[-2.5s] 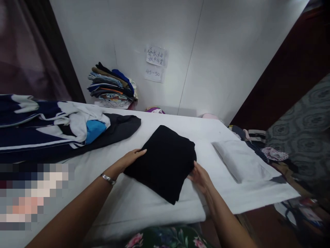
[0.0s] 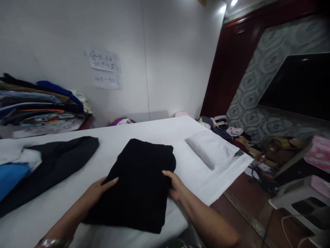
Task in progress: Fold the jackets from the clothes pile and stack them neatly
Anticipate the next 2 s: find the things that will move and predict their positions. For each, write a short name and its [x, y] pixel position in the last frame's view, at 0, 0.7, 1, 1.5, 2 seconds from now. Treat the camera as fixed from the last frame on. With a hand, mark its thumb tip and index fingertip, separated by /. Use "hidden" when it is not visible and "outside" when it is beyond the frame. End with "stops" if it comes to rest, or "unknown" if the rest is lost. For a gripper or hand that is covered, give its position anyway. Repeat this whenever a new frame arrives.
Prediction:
folded black jacket: [138, 185] [128, 183] stops
left hand: [118, 178]/[117, 180] [107, 180]/[106, 180] stops
right hand: [162, 173]/[159, 171] [165, 167]/[163, 161] [156, 167]/[153, 163] [160, 152]/[164, 147] [159, 159]/[162, 148]

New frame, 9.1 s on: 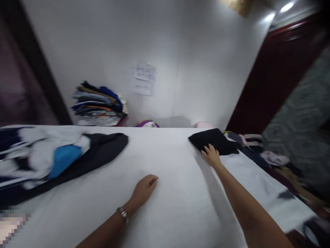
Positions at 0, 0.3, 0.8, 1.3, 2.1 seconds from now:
left hand: [156, 182]/[158, 182] [155, 186]/[159, 183] [101, 182]/[105, 174] [36, 183]/[36, 174] outside
right hand: [204, 152]/[206, 147] [190, 171]/[189, 164] [149, 211]/[146, 201] [136, 218]/[131, 208] [136, 211]/[132, 207]

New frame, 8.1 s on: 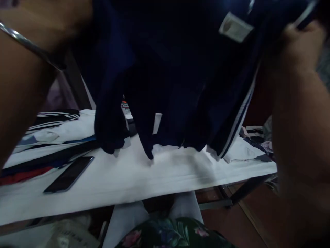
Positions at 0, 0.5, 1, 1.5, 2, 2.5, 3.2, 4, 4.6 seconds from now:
navy zip jacket with white stripes: hidden hidden [168, 154] [167, 157] [166, 162] [168, 158] [170, 160] [169, 161] [166, 153]

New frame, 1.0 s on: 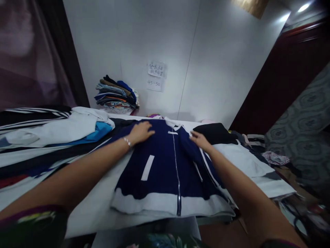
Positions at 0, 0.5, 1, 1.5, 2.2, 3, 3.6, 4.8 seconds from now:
navy zip jacket with white stripes: [168, 165] [166, 168] [164, 171] [167, 170] [169, 172] [168, 172] [167, 167] [168, 167]
left hand: [155, 132]/[151, 128] [133, 161]/[128, 153] unknown
right hand: [189, 138]/[190, 132] [201, 167]/[202, 159] [235, 159]/[232, 152] [203, 173]/[203, 165] [212, 169]/[212, 167] [185, 177]/[183, 167] [166, 167]/[164, 158] [169, 163]/[169, 153]

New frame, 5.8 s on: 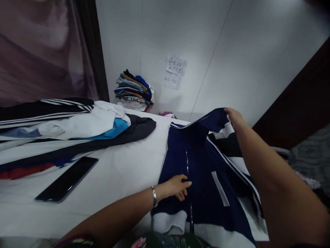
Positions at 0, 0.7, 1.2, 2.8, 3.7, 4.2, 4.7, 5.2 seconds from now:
navy zip jacket with white stripes: [196, 178] [195, 176] [192, 177] [191, 181] [188, 179] [188, 173] [187, 169] [187, 169]
left hand: [191, 184]/[188, 180] [164, 158]/[166, 160] [169, 161]/[168, 160] [172, 181]/[170, 175] [171, 142]/[170, 143] unknown
right hand: [223, 110]/[220, 110] [170, 177]/[168, 168] [187, 149]/[185, 146] [198, 172]/[198, 159] [185, 159]/[188, 152] [186, 161]/[187, 155] unknown

